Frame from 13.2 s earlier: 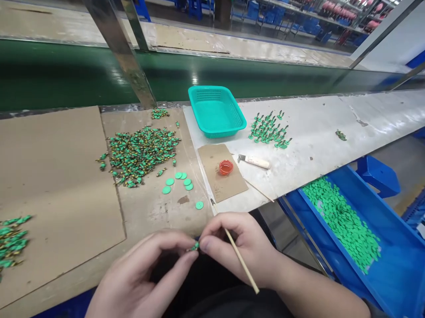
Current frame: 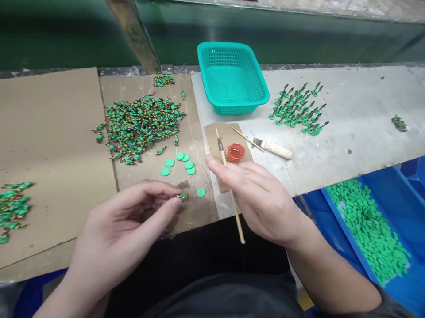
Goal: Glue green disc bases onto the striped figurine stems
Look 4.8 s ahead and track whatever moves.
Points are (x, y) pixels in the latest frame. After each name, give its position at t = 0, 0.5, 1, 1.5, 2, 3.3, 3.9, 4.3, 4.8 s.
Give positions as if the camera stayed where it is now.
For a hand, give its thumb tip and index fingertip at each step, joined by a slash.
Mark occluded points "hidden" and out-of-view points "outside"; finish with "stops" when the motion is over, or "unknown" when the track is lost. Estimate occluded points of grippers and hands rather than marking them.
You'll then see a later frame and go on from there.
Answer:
wooden glue brush: (230, 188) (247, 179) (251, 183) (252, 182) (251, 189) (171, 167) (201, 157) (190, 164) (271, 142)
green striped figurine: (181, 196) (195, 192) (197, 191) (198, 190) (200, 191) hidden hidden hidden (200, 192)
left hand: (180, 201)/(176, 196) (190, 195)/(191, 193) (190, 195)/(190, 192) (192, 194)/(193, 192) (196, 198)/(197, 196) unknown
right hand: (239, 188)/(205, 159) (236, 190)/(245, 177) (236, 195)/(237, 191) (236, 195)/(237, 190) (236, 199)/(236, 196) (205, 178)/(188, 189) (209, 185)/(209, 193) (208, 189)/(205, 201) (240, 173)/(236, 175)

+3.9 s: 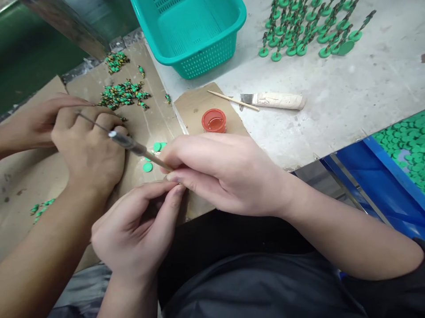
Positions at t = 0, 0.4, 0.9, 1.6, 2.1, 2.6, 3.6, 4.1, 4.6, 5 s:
wooden glue brush: (129, 144) (118, 159) (216, 77) (248, 161) (239, 169) (238, 164) (237, 158) hidden hidden (177, 160)
green striped figurine: hidden hidden (184, 183) (126, 238) outside outside hidden hidden hidden hidden
green disc base: (188, 181) (188, 181) (188, 181) (157, 234) (113, 299) (249, 3) hidden hidden hidden hidden
green disc base: (160, 145) (160, 145) (160, 145) (160, 145) (160, 145) (160, 145) (160, 145) (160, 145) (150, 149) (131, 173)
left hand: (179, 189)/(176, 183) (177, 190)/(175, 186) (180, 191)/(178, 186) (123, 237)/(124, 229) unknown
right hand: (165, 179)/(166, 190) (167, 183)/(165, 201) (173, 155)/(169, 161) (226, 175)/(240, 175) (221, 177)/(234, 175) (215, 167)/(228, 164) (216, 169)/(230, 164) unknown

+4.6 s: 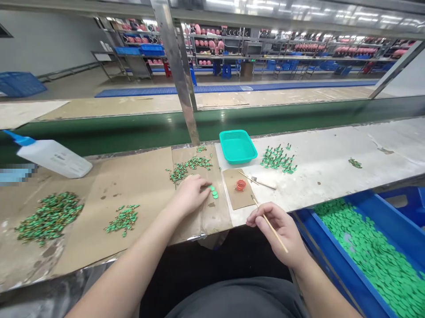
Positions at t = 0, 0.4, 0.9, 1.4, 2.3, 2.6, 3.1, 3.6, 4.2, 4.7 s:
wooden glue brush: (269, 223) (224, 196) (234, 198) (241, 214) (245, 212) (248, 215) (247, 214) (256, 211) (260, 214) (265, 215)
green disc base: (216, 196) (215, 199) (215, 203) (214, 208) (220, 205) (221, 206) (222, 209) (224, 214) (224, 213) (222, 216)
green disc base: (214, 193) hidden hidden hidden hidden hidden (222, 205) stops
green disc base: (212, 188) (217, 193) stops
left hand: (213, 188)/(208, 183) (212, 198)/(205, 203) (213, 205)/(207, 214) (209, 210)/(214, 207) (217, 207)/(214, 210) (219, 206)/(220, 205) (221, 203)/(216, 206) (215, 217)/(216, 218) (223, 213)/(221, 215) (216, 199)/(217, 197)
right hand: (256, 215)/(253, 221) (213, 198)/(214, 199) (221, 201)/(220, 203) (232, 212)/(230, 217) (238, 215)/(236, 220) (240, 218)/(239, 222) (238, 217)/(236, 221) (241, 213)/(240, 216) (247, 216)/(246, 218) (252, 215)/(252, 218)

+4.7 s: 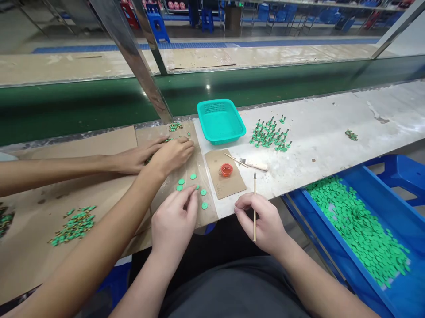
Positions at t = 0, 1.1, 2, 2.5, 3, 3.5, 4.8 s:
wooden glue brush: (254, 208) (260, 209) (274, 211) (279, 191) (277, 187) (274, 186) (269, 184)
left hand: (195, 191)/(198, 188) (186, 182)/(188, 180) (185, 238)/(192, 232) (160, 280)/(171, 272) (155, 294)/(169, 285) (163, 279)/(174, 269) unknown
right hand: (239, 208)/(238, 213) (245, 210)/(244, 214) (262, 201)/(249, 199) (266, 185)/(258, 186) (266, 184)/(259, 186) (265, 182)/(256, 186) (262, 181)/(252, 186)

